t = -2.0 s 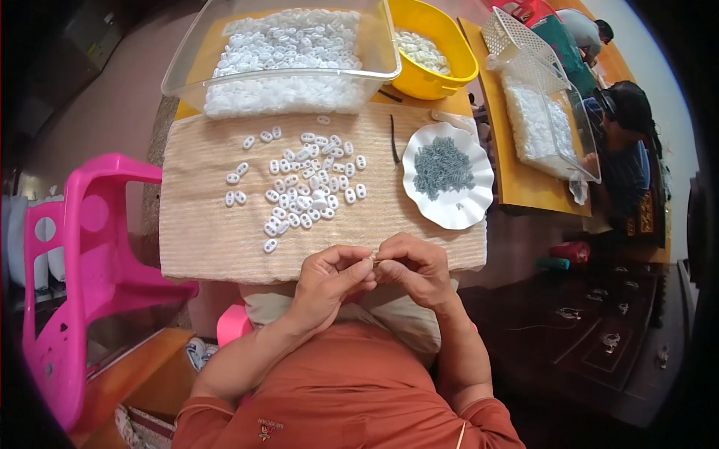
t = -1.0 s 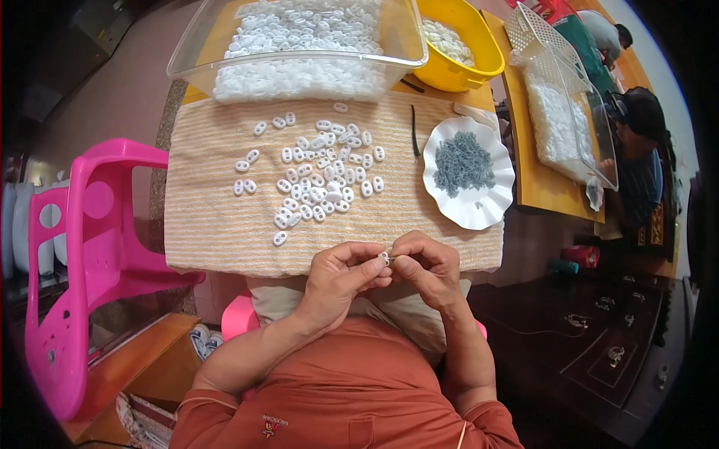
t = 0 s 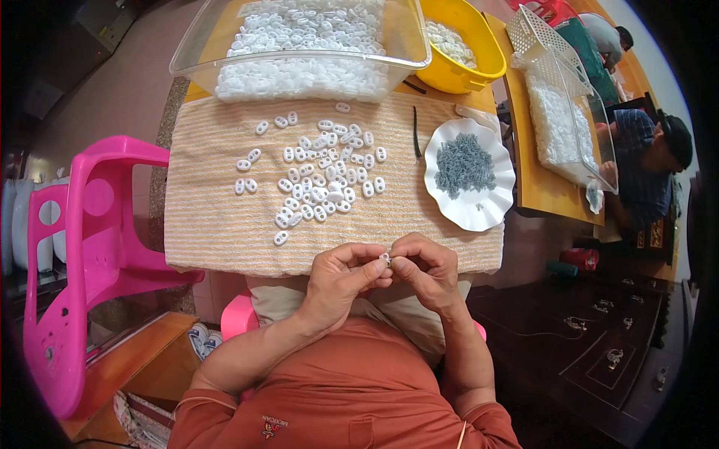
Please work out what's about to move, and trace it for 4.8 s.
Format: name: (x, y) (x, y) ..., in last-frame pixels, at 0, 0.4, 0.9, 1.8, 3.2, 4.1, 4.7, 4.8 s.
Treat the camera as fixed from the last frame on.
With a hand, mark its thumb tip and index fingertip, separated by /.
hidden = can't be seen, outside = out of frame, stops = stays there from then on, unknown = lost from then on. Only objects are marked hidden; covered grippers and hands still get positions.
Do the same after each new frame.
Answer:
white oval two-hole cord lock shell: (380, 185) (380, 185) (380, 185) (381, 186) (393, 239) (389, 229) (383, 241) (382, 243)
small cream cord lock insert: (385, 259) (383, 260) (382, 250) (366, 242) stops
tiny grey metal spring: (391, 259) hidden hidden (374, 238) (376, 238) (376, 238) hidden hidden
left hand: (379, 261)/(385, 250) (379, 264)/(381, 253) (378, 254)/(381, 244) (362, 247)/(362, 236) stops
right hand: (396, 261)/(394, 259) (394, 264)/(392, 261) (395, 250)/(388, 249) (384, 191)/(388, 183) (392, 242)/(389, 228) (397, 231)/(392, 222) (391, 247)/(383, 230) (392, 249)/(382, 232)

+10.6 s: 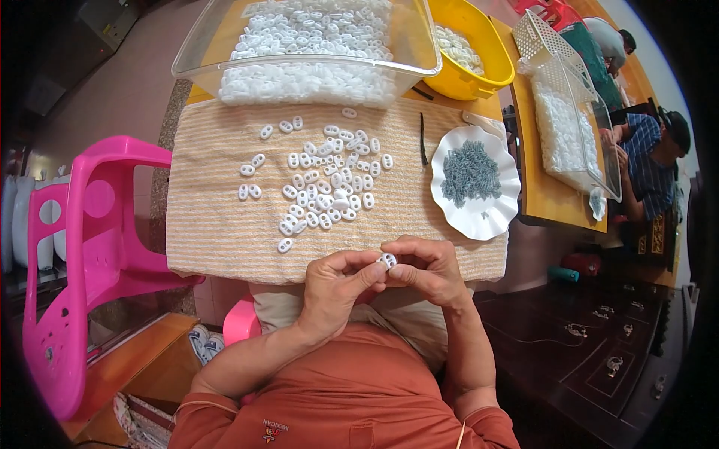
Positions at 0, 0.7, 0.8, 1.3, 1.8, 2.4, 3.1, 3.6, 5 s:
left hand: (379, 267)/(380, 254) (382, 271)/(383, 262) (382, 271)/(383, 262) (382, 272)/(378, 266) (378, 272)/(373, 271) (377, 273)/(376, 267) (377, 276)/(377, 272) (378, 273)/(379, 269) (382, 265)/(383, 262)
right hand: (393, 271)/(384, 249) (396, 275)/(386, 253) (396, 276)/(386, 254) (392, 279)/(385, 256) (383, 283)/(379, 258) (386, 283)/(382, 259) (386, 282)/(384, 260) (394, 275)/(393, 260) (374, 170)/(374, 166)

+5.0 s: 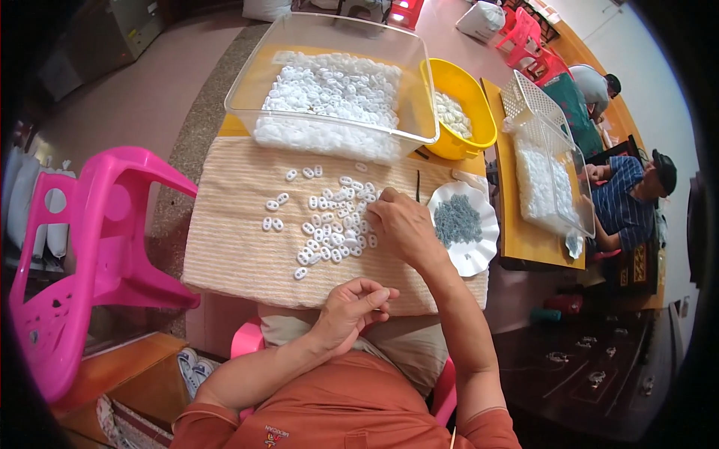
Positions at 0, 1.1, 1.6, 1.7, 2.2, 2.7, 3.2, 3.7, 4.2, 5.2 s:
small cream cord lock insert: hidden hidden (374, 274) (375, 276) (375, 285) (376, 288) (378, 287) stops
left hand: (382, 293)/(383, 292) (373, 284)/(376, 283) (364, 277)/(372, 277) (366, 278)/(374, 279) (365, 278)/(371, 284) (369, 286)/(369, 280) (372, 288)/(374, 281) (373, 288)/(373, 281) (373, 291)/(375, 284) (377, 291)/(381, 283)
right hand: (377, 217)/(377, 213) (378, 230)/(374, 224) (377, 281)/(379, 271) (379, 283)/(381, 274) (381, 291)/(382, 280) (403, 290)/(406, 279) (471, 249)/(471, 239) (468, 247)/(466, 237) (462, 245)/(463, 240) (393, 291)/(390, 288)

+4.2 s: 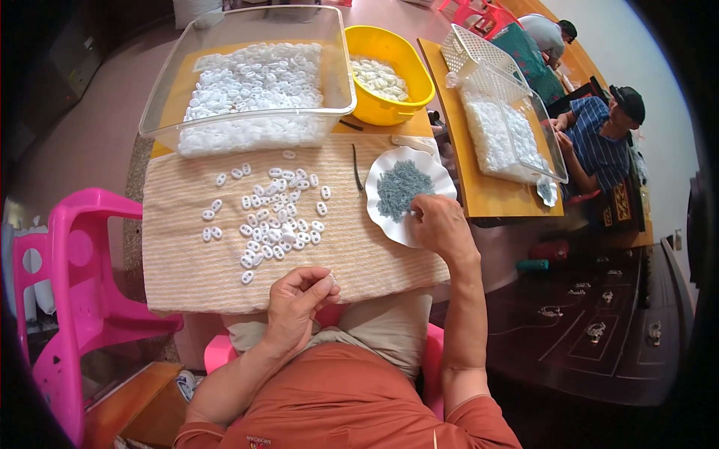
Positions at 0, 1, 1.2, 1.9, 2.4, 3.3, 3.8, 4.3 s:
tiny grey metal spring: hidden (340, 276) (342, 275) hidden hidden (335, 270) (333, 269) (328, 266)
right hand: (417, 214)/(418, 207) (345, 277)/(342, 275) (348, 275)/(343, 274) (347, 280)/(343, 278) (343, 284)/(337, 280) (340, 233)/(336, 222) (326, 211)/(333, 207) (340, 239)/(342, 237)

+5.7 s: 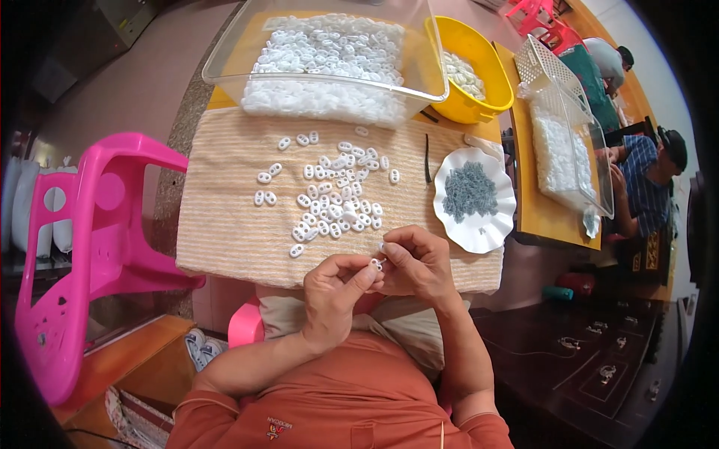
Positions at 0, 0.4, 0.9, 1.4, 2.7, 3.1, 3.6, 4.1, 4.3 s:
white oval two-hole cord lock shell: (382, 246) (389, 247) (382, 254) (378, 255) (390, 258) (392, 257) (392, 259) stops
right hand: (389, 248)/(386, 241) (389, 255)/(387, 240) (389, 259)/(386, 247) (387, 261)/(380, 249) (390, 269)/(384, 246) stops

